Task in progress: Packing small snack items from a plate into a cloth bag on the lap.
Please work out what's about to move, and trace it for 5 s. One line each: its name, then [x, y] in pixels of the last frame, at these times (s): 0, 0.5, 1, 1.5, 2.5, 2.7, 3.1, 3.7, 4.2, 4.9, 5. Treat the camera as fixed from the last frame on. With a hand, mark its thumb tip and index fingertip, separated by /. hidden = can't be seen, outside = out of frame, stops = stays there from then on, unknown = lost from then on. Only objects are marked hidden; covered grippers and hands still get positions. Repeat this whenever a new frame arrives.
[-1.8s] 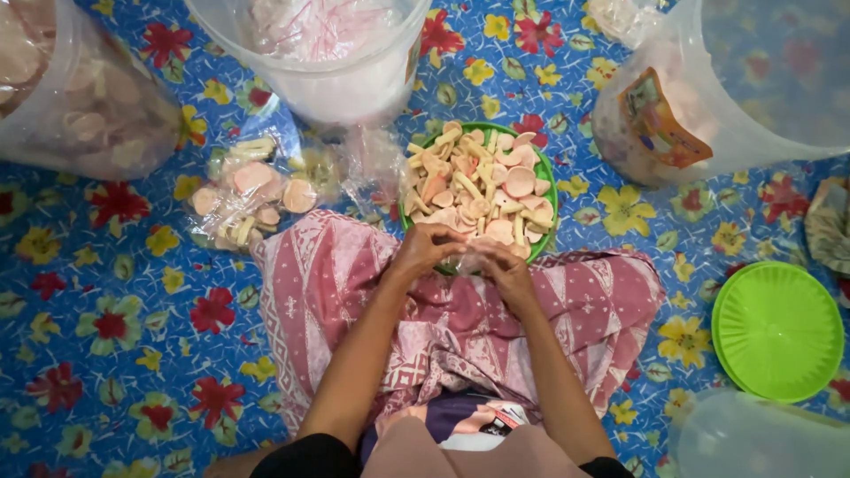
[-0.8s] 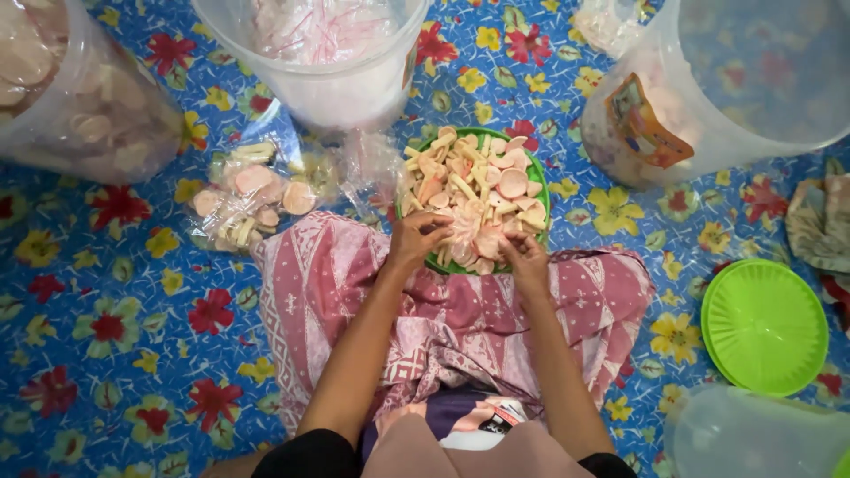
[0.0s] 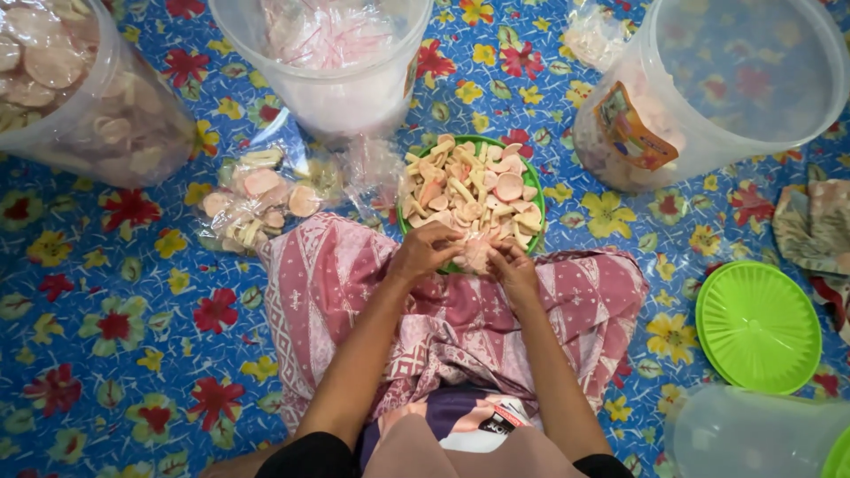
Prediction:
small clear plastic snack bag: [475, 251] [474, 245] [476, 241] [470, 240] [444, 214] [447, 215] [463, 233] [467, 238] [469, 241] [466, 247] [465, 248]
left hand: [464, 251]/[464, 235] [465, 250]/[466, 233] [471, 244]/[472, 220] [463, 233]/[467, 214] [429, 221]/[425, 199] [432, 222]/[432, 202] [448, 231]/[449, 213] [463, 248]/[464, 218] [461, 250]/[465, 220] [455, 251]/[459, 226] [456, 255]/[459, 226]
right hand: [490, 253]/[493, 245] [487, 250]/[490, 240] [490, 244]/[494, 243] [479, 249]/[499, 232] [475, 218]/[475, 204] [474, 225]/[481, 217] [483, 243]/[490, 237] [481, 243]/[489, 231] [478, 247]/[488, 235] stops

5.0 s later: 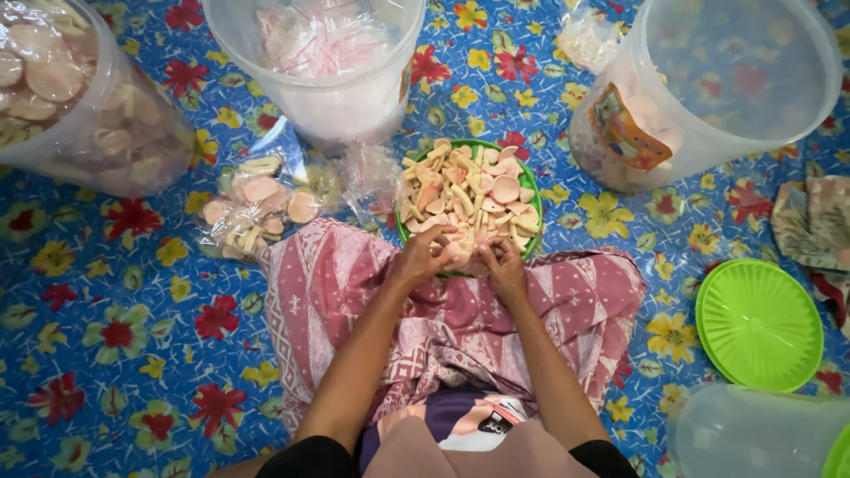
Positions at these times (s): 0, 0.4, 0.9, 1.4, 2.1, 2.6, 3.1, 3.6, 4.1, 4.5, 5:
small clear plastic snack bag: [462, 250] [458, 251] [459, 249] [460, 249] [462, 253] [440, 233] [265, 184] [264, 176] stops
left hand: [454, 257]/[455, 228] [447, 242]/[450, 223] [455, 236]/[460, 222] [454, 227]/[455, 226] [459, 243]/[453, 242] [431, 225]/[427, 222] [300, 198]/[290, 203] [343, 190]/[332, 177] [406, 193]/[389, 184] [375, 178]/[373, 180] [377, 194]/[369, 183]
right hand: [479, 247]/[484, 241] [475, 251]/[486, 239] [467, 250]/[464, 241] [467, 246]/[470, 241] [466, 254]/[469, 250] [479, 245]/[485, 236] [475, 247]/[477, 241] stops

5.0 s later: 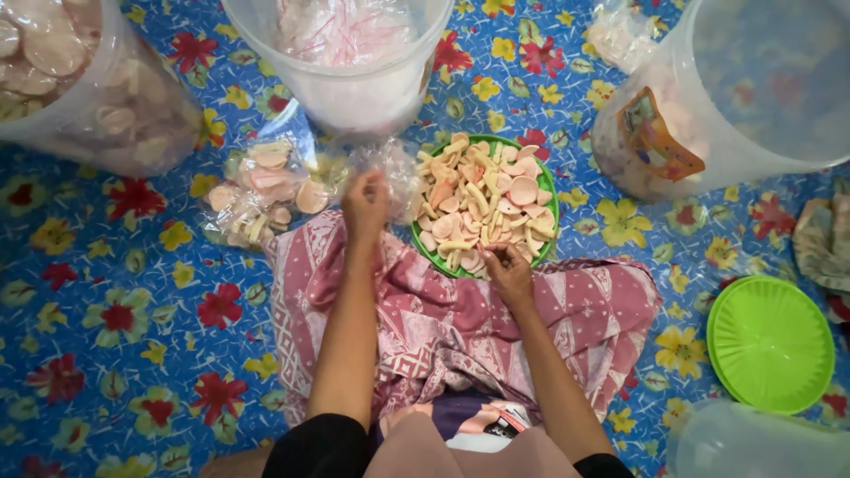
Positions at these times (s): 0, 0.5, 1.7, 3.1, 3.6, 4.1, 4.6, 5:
small clear plastic snack bag: [388, 183] [398, 182] [467, 266] [483, 255] [476, 248] [481, 256] [482, 266] [482, 271]
left hand: [388, 191]/[381, 179] [390, 177]/[372, 164] [468, 260]/[466, 255] [469, 253]/[464, 228] [459, 228]/[456, 203] [475, 236]/[473, 228] [486, 256]/[481, 252] [480, 264]/[476, 260]
right hand: [483, 253]/[486, 247] [482, 255]/[484, 249] [488, 259]/[485, 250] [511, 247]/[511, 249] [503, 250]/[501, 242] [495, 250]/[494, 247] [485, 263]/[489, 262] [477, 269]/[481, 265]

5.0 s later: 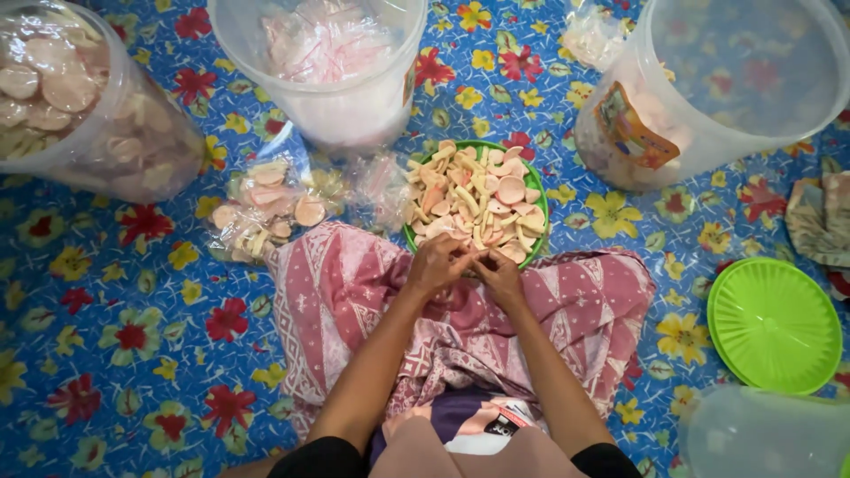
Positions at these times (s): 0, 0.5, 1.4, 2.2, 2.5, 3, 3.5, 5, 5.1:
small clear plastic snack bag: [473, 264] [471, 261] [459, 242] [460, 247] [425, 218] [423, 210] [452, 222] [465, 246] [467, 248]
left hand: [471, 259]/[466, 255] [463, 255]/[460, 253] [446, 228]/[448, 216] [454, 244]/[452, 232] [411, 210]/[405, 202] [406, 207]/[400, 202] [434, 220]/[431, 210] [463, 250]/[462, 226] [462, 252]/[461, 223]
right hand: [467, 262]/[470, 258] [475, 254]/[479, 253] [473, 255]/[480, 241] [477, 255]/[473, 245] [473, 255]/[468, 246] [438, 246]/[429, 228] [479, 235]/[477, 226] [484, 250]/[486, 241] [483, 253]/[486, 244]

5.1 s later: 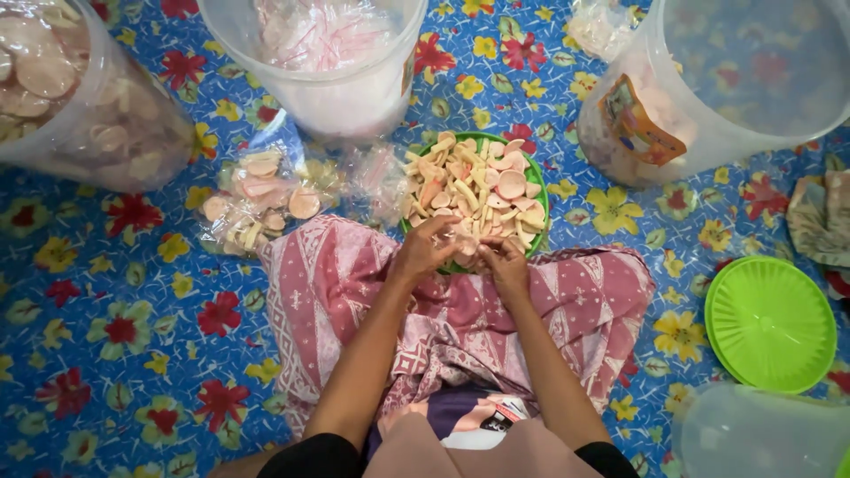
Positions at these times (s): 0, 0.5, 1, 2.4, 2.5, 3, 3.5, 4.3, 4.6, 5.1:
small clear plastic snack bag: [466, 244] [464, 251] [466, 246] [472, 237] [470, 236] [424, 202] [434, 208] [467, 237] [469, 241] [472, 250]
left hand: [461, 248]/[461, 219] [464, 258]/[456, 208] [465, 253]/[462, 207] [472, 235]/[470, 205] [471, 237]/[468, 209] [427, 208]/[413, 189] [431, 213]/[419, 193] [457, 236]/[456, 214] [461, 243]/[460, 221] [466, 251]/[468, 228]
right hand: [483, 249]/[486, 240] [475, 253]/[479, 244] [475, 250]/[479, 245] [484, 235]/[504, 216] [482, 232]/[500, 210] [483, 225]/[495, 206] [460, 236]/[454, 225] [484, 236]/[490, 226] [483, 238]/[486, 226] [481, 245]/[486, 238]

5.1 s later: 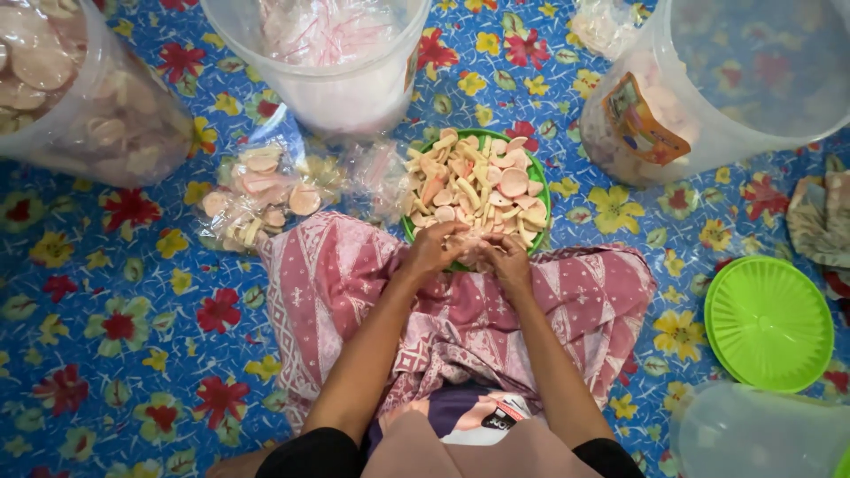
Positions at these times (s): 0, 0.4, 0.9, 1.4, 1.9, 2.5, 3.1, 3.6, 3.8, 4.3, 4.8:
small clear plastic snack bag: [473, 250] [474, 253] [450, 220] [428, 202] [432, 194] [442, 206] [470, 247] stops
left hand: [467, 250]/[468, 227] [466, 251]/[470, 229] [440, 224]/[437, 204] [416, 203]/[413, 185] [422, 198]/[416, 180] [434, 205]/[429, 186] [458, 246]/[463, 227] [458, 246]/[462, 226] [463, 251]/[466, 231] [465, 249]/[469, 219] [470, 245]/[472, 217]
right hand: [482, 244]/[487, 237] [482, 246]/[485, 239] [486, 245]/[490, 237] [461, 233]/[456, 226] [430, 236]/[435, 225] [449, 236]/[453, 228] [485, 246]/[492, 237] [486, 248]/[493, 238] [485, 247]/[491, 238] [484, 240]/[489, 231] [481, 239]/[486, 232]

